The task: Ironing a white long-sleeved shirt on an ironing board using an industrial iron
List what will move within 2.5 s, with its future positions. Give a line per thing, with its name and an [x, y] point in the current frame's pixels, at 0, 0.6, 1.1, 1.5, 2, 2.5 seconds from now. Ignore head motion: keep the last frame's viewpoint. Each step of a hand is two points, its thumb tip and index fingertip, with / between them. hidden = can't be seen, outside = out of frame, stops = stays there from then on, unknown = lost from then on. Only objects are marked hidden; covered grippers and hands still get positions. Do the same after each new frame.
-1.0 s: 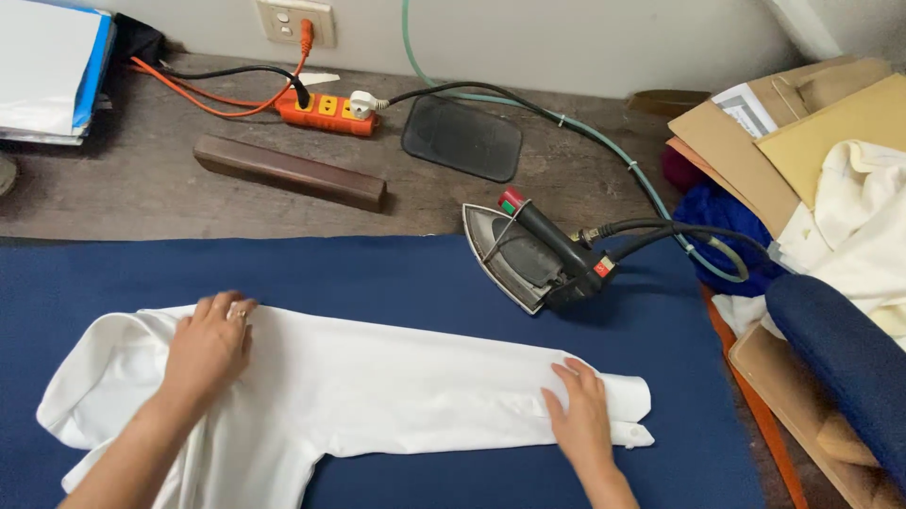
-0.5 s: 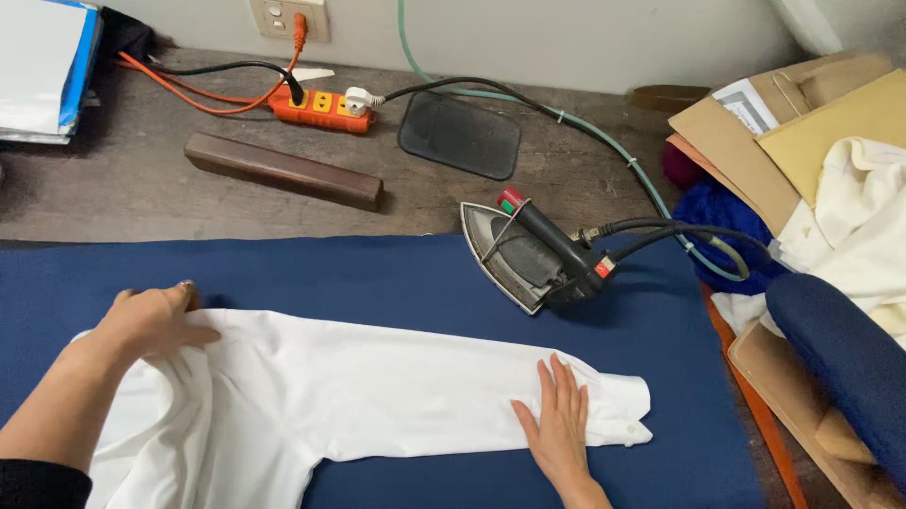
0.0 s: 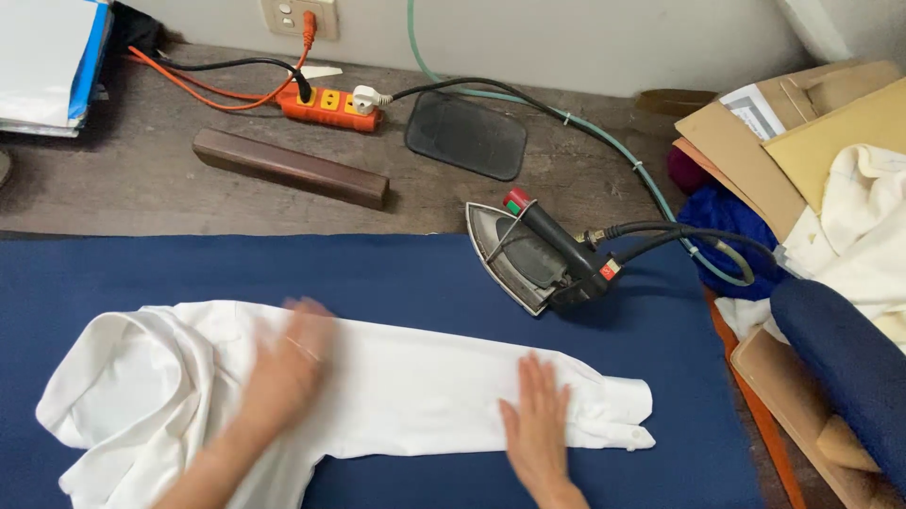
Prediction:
industrial steam iron: [538, 256] [538, 256] [528, 266] [489, 386] [495, 395] [414, 382]
left hand: [319, 366]/[326, 319] [310, 380]/[278, 327] [310, 380]/[277, 329] [310, 376]/[276, 327] [234, 329]/[208, 286] [211, 313]/[195, 307]
right hand: [501, 402]/[519, 363] [549, 285]/[571, 246] [495, 241]/[529, 258] [462, 396]/[486, 379] [463, 411]/[506, 397] [359, 394]/[405, 381]

